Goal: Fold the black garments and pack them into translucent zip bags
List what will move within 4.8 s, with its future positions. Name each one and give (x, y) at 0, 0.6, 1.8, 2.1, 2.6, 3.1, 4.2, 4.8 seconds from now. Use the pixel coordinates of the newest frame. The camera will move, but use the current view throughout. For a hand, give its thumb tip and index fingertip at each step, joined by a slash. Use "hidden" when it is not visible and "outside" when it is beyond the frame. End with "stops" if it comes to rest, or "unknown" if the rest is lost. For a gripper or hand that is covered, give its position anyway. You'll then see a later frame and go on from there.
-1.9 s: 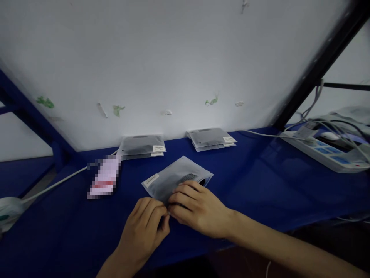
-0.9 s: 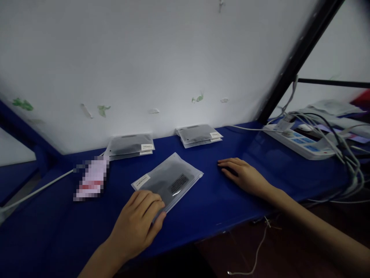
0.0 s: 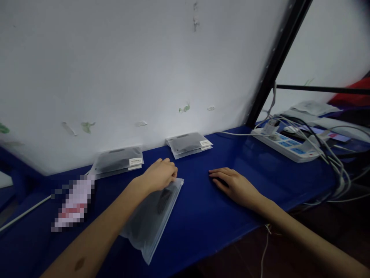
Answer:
translucent zip bag with black garment: (151, 216) (116, 156) stops
translucent zip bag: (189, 143) (189, 143) (189, 143) (189, 143) (187, 146) (157, 198) (160, 211) (157, 213)
black garment: hidden hidden hidden hidden hidden (161, 196) (163, 209) (161, 212)
right hand: (214, 181)/(208, 177) (215, 181)/(208, 178) (215, 182)/(209, 178) (212, 174)/(208, 172) (209, 151)/(205, 146) (172, 234)/(168, 222) (163, 174)/(167, 176) (190, 206)/(191, 203)

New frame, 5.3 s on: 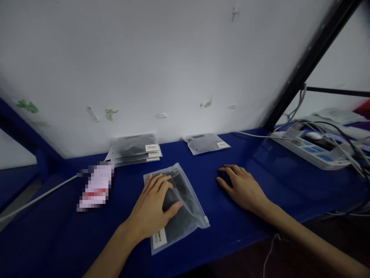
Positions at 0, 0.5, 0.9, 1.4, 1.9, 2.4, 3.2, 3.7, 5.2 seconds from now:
translucent zip bag: (173, 207) (174, 207) (175, 207) (175, 206) (165, 210) (138, 202) (135, 204) stops
black garment: (176, 206) (177, 206) (179, 206) (179, 206) (215, 178) (199, 182) (196, 178) (195, 177) (199, 175)
left hand: (180, 202)/(175, 191) (179, 203)/(177, 179) (180, 204)/(177, 180) (180, 201)/(177, 177) (172, 203)/(182, 190) (166, 194)/(168, 185) (182, 212)/(183, 193) (183, 209)/(183, 194) (174, 194)/(172, 185)
right hand: (219, 178)/(220, 171) (210, 183)/(206, 177) (183, 176)/(181, 171) (183, 181)/(186, 183) (220, 164)/(224, 160) (192, 192)/(202, 187) (183, 187)/(191, 178) (183, 185)/(191, 180) (233, 173)/(230, 163)

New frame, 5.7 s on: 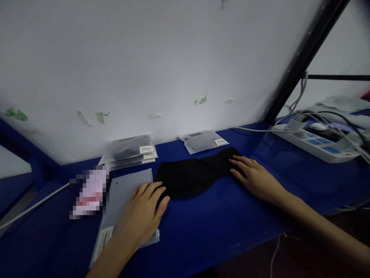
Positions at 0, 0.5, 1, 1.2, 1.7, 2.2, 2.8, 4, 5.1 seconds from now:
black garment: (195, 175) (196, 175) (194, 170) (195, 167) (207, 188) (210, 190) (210, 190) (208, 189) (209, 186)
left hand: (166, 198)/(167, 188) (166, 188)/(166, 184) (164, 165)/(165, 165) (161, 160)/(162, 161) (170, 229)/(172, 221) (171, 233)/(170, 225) (171, 235)/(170, 226) (188, 181)/(188, 176) (183, 175)/(176, 163)
right hand: (231, 171)/(229, 161) (231, 162)/(230, 154) (230, 149)/(228, 149) (235, 143)/(233, 142) (273, 191)/(258, 183) (268, 201)/(260, 187) (268, 201)/(260, 188) (241, 164)/(234, 164) (240, 159)/(233, 152)

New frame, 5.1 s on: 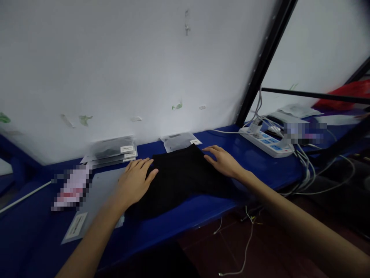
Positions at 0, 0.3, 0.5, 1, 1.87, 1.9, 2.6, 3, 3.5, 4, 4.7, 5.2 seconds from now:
left hand: (155, 171)/(153, 161) (140, 207)/(135, 194) (138, 211)/(135, 197) (139, 214)/(138, 203) (139, 214)/(137, 205) (139, 213)/(137, 204) (157, 156)/(157, 156) (155, 155)/(155, 155) (151, 196)/(153, 190) (136, 211)/(138, 205) (136, 210)/(137, 206) (136, 211)/(136, 211)
right hand: (205, 157)/(202, 152) (215, 182)/(213, 172) (216, 184)/(213, 173) (221, 185)/(215, 180) (221, 183)/(217, 179) (222, 181)/(218, 176) (195, 146)/(195, 145) (199, 145)/(200, 144) (221, 174)/(218, 166) (221, 182)/(220, 171) (223, 182)/(221, 173) (225, 184)/(222, 176)

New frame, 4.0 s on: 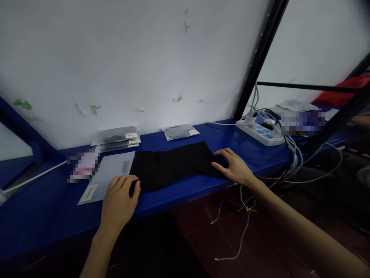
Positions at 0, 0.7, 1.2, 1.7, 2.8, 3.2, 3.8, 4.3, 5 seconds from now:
black garment: (175, 164) (174, 166) (174, 166) (175, 168) (174, 156) (172, 156) (172, 156) (172, 156) (174, 159)
left hand: (138, 183)/(139, 180) (138, 182)/(139, 180) (138, 183)/(138, 184) (132, 201)/(140, 189) (154, 168)/(151, 161) (154, 173)/(149, 166) (154, 173)/(150, 166) (155, 173)/(151, 167) (185, 176)/(184, 170)
right hand: (213, 163)/(213, 155) (216, 164)/(214, 157) (217, 165)/(215, 159) (225, 178)/(217, 176) (202, 149)/(197, 147) (204, 156)/(199, 149) (203, 157)/(199, 150) (204, 158)/(199, 150) (205, 148)/(205, 148)

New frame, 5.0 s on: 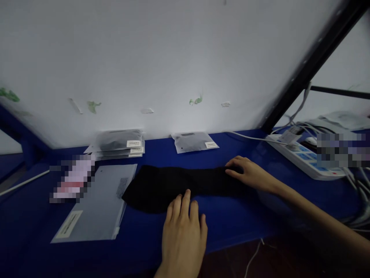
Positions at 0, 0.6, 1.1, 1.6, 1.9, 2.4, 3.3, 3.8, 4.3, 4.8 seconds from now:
translucent zip bag: (99, 200) (99, 200) (99, 200) (99, 200) (99, 200) (113, 193) (142, 178) (141, 171) (142, 172) (143, 182)
black garment: (185, 184) (194, 192) (181, 185) (174, 187) (194, 192) (205, 209) (168, 205) (167, 210) (162, 198) (155, 208)
left hand: (200, 214)/(198, 202) (203, 220)/(197, 212) (205, 226)/(203, 225) (206, 232)/(205, 222) (193, 237)/(197, 220) (136, 200)/(136, 197) (146, 189)/(153, 191) (149, 178)/(147, 183) (138, 196)/(139, 201) (133, 211)/(137, 215)
right hand: (227, 171)/(226, 169) (243, 194)/(243, 195) (203, 155)/(198, 160) (163, 173)/(159, 160) (186, 171)/(183, 165) (210, 183)/(208, 179) (162, 178)/(158, 178) (156, 202)/(153, 199) (156, 188)/(154, 182) (150, 237)/(143, 212)

